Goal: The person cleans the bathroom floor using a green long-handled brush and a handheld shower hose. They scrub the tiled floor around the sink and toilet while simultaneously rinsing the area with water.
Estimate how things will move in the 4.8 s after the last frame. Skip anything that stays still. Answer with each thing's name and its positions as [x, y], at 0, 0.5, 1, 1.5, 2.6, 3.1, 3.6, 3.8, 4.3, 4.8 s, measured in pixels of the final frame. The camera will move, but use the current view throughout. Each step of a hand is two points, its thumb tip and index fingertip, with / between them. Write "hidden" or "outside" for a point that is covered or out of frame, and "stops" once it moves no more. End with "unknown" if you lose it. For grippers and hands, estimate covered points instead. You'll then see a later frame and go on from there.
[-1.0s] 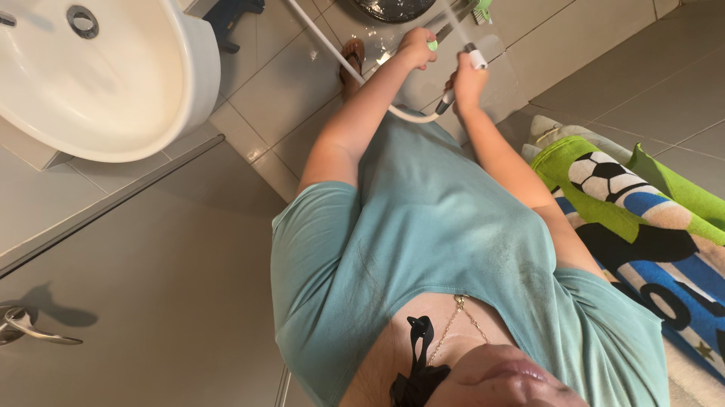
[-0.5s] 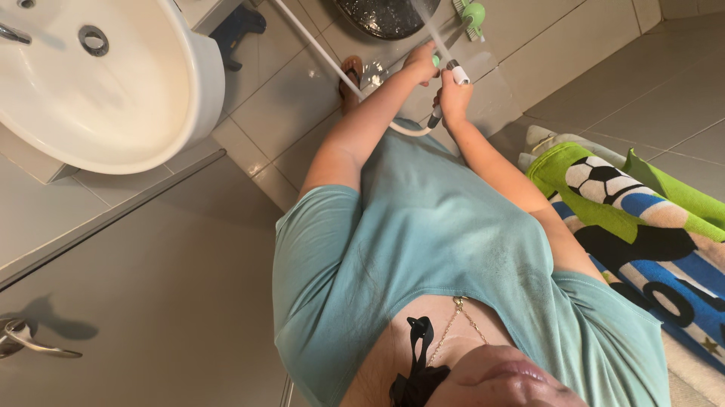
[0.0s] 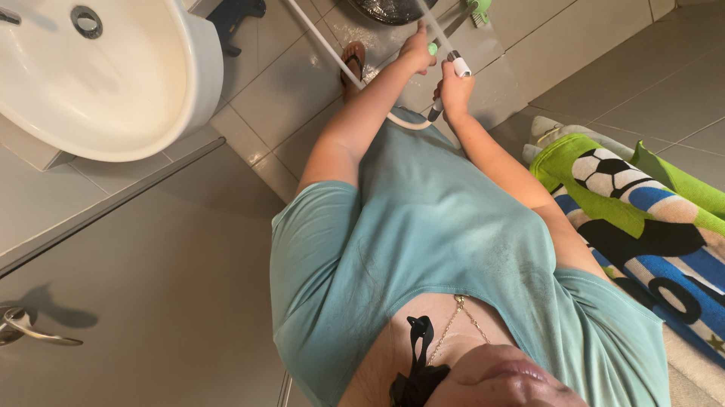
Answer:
green long-handled brush: [455, 25] [449, 33] [425, 45] [375, 67] [347, 57] [356, 61] [370, 61] [376, 60] [378, 64] [379, 65]
handheld shower sprayer with white hose: [451, 83] [443, 86] [465, 103] [393, 106] [374, 86] [384, 94] [425, 120] [413, 137] [418, 160] [424, 141]
left hand: [432, 64]/[420, 20] [421, 73]/[418, 64] [401, 83]/[399, 79] [372, 94]/[366, 86] [346, 94]/[344, 88] [353, 95]/[350, 88] [355, 94]/[350, 86] [356, 94]/[351, 87] [356, 96]/[355, 88] [353, 99]/[351, 91]
right hand: [446, 63]/[442, 69] [437, 67]/[434, 77] [466, 81]/[462, 93] [389, 85]/[385, 94] [368, 62]/[368, 70] [387, 64]/[384, 74] [446, 107]/[437, 114] [444, 123]/[422, 133] [449, 152]/[427, 154] [456, 137]/[433, 139]

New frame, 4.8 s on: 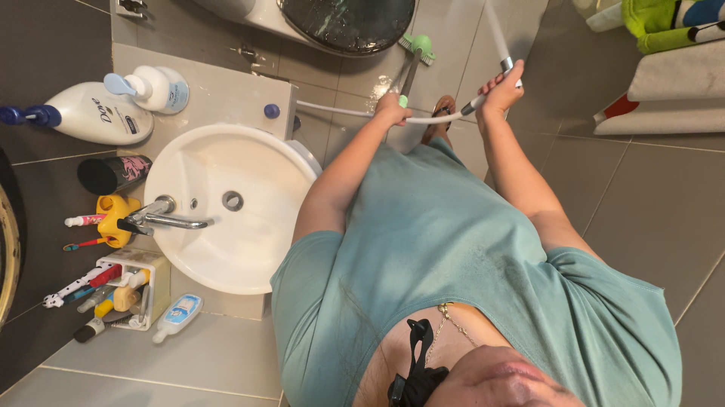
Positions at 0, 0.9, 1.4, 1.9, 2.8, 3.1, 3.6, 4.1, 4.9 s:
green long-handled brush: [411, 72] [411, 71] [417, 71] [430, 70] [436, 82] [444, 92] [466, 122] [456, 128] [460, 136]
handheld shower sprayer with white hose: [496, 89] [491, 81] [520, 137] [527, 140] [516, 164] [513, 169] [494, 211] [471, 247] [477, 202]
left hand: [410, 113]/[404, 110] [409, 107]/[403, 100] [412, 114]/[403, 97] [425, 122]/[416, 103] [432, 136]/[422, 115] [425, 144]/[423, 121] [420, 155]/[427, 134] [413, 154]/[424, 133] [421, 154]/[408, 150]
right hand: [523, 61]/[502, 82] [514, 50]/[495, 72] [549, 121]/[529, 129] [559, 131]/[538, 138] [546, 154]/[522, 155] [541, 158]/[520, 159] [521, 210]/[503, 206] [495, 254]/[480, 245] [497, 190]/[482, 198]

